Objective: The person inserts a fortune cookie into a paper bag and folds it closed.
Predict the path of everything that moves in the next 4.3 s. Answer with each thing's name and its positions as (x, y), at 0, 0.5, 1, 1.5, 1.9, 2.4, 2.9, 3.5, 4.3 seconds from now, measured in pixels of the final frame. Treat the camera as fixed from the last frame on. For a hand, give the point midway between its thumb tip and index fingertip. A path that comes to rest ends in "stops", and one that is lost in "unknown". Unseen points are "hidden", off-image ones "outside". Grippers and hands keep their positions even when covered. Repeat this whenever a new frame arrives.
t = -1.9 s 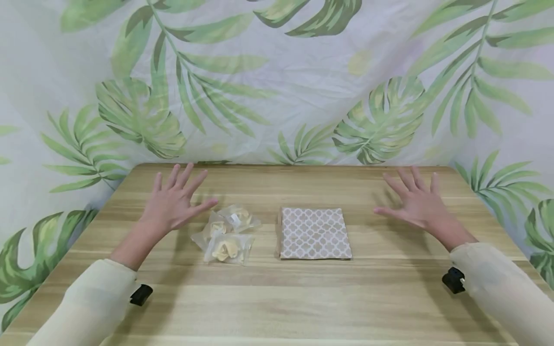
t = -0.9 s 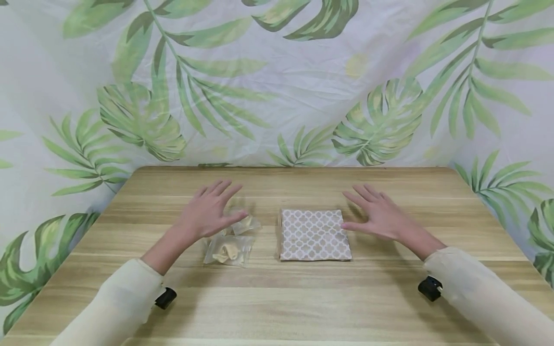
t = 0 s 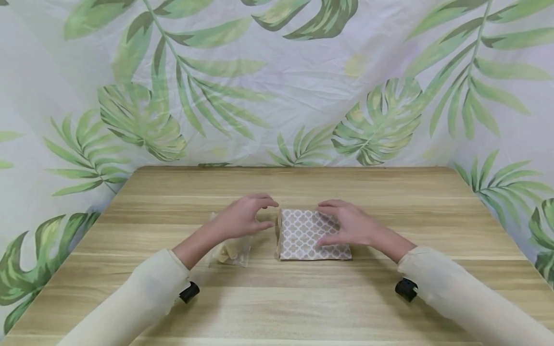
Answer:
left hand: (266, 214) (273, 224) (267, 229) (265, 230) (270, 231) (273, 231) (275, 230) (276, 225) (276, 223)

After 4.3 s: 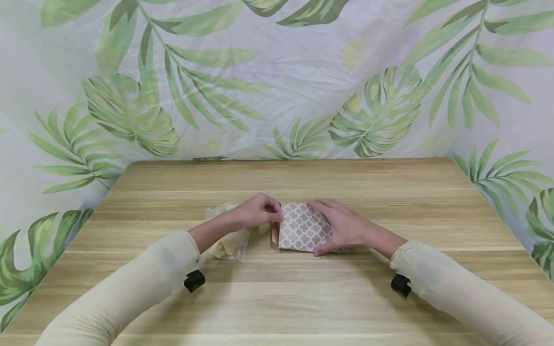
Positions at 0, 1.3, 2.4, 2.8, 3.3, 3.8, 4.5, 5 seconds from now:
left hand: (272, 218) (274, 212) (275, 208) (276, 207) (269, 221) (266, 232) (274, 210) (276, 209)

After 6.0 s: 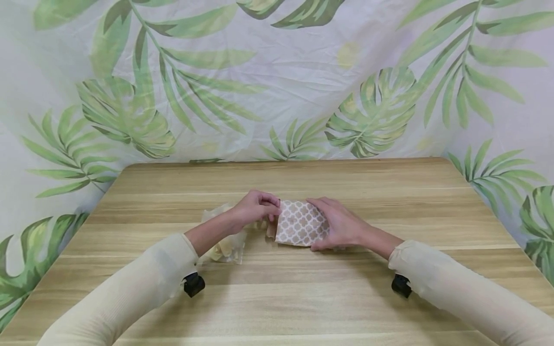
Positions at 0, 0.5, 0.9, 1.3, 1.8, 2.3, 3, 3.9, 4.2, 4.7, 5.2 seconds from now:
fortune cookie in clear wrapper: hidden hidden hidden hidden (237, 221) (237, 221) (237, 218) (234, 213) (233, 214) (239, 213) (249, 212)
left hand: (271, 210) (272, 216) (273, 216) (274, 214) (256, 205) (235, 204) (227, 214) (224, 214) (223, 214) (227, 213) (237, 214)

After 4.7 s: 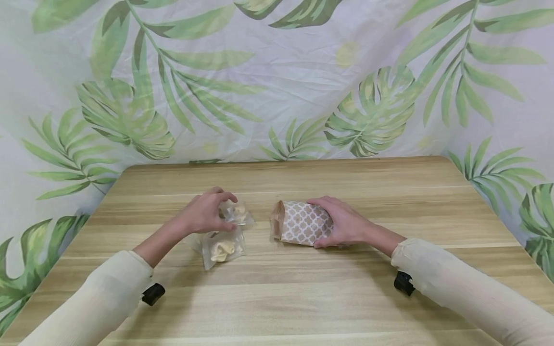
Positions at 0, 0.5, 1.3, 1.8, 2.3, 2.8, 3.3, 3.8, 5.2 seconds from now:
fortune cookie in clear wrapper: (239, 213) (249, 212) (262, 213) (270, 215) (272, 221) (275, 218) (276, 214) (278, 220) (279, 221)
left hand: (227, 214) (236, 214) (249, 216) (255, 218) (258, 225) (260, 219) (266, 211) (269, 217) (272, 224)

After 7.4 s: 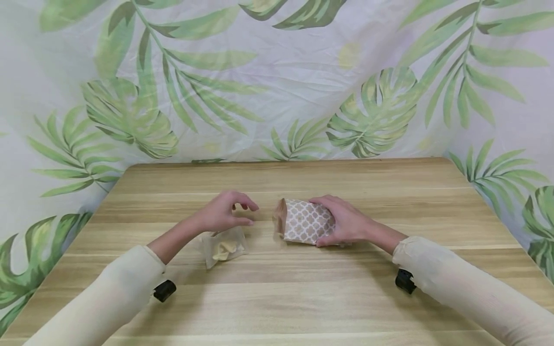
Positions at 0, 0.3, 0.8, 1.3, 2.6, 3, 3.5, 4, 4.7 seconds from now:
fortune cookie in clear wrapper: (225, 249) (225, 249) (224, 249) (233, 243) (242, 232) stops
left hand: (246, 216) (238, 225) (237, 226) (238, 214) (229, 206) (230, 206) (230, 207) (232, 208) (233, 231)

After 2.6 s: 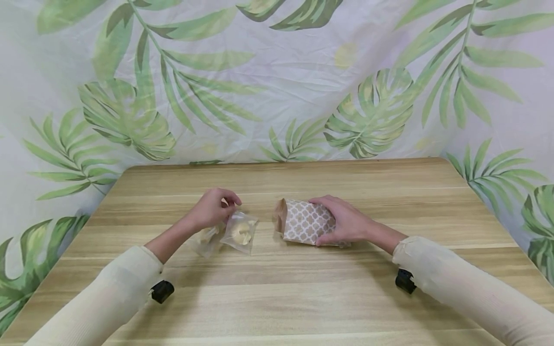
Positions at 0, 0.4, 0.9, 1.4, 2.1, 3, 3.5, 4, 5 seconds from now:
fortune cookie in clear wrapper: (241, 233) (241, 232) (241, 234) (242, 234) (240, 234) (248, 222) (259, 213) (268, 211) (274, 220)
left hand: (228, 207) (228, 207) (228, 208) (230, 209) (231, 232) (239, 217) (249, 210) (258, 207) (264, 216)

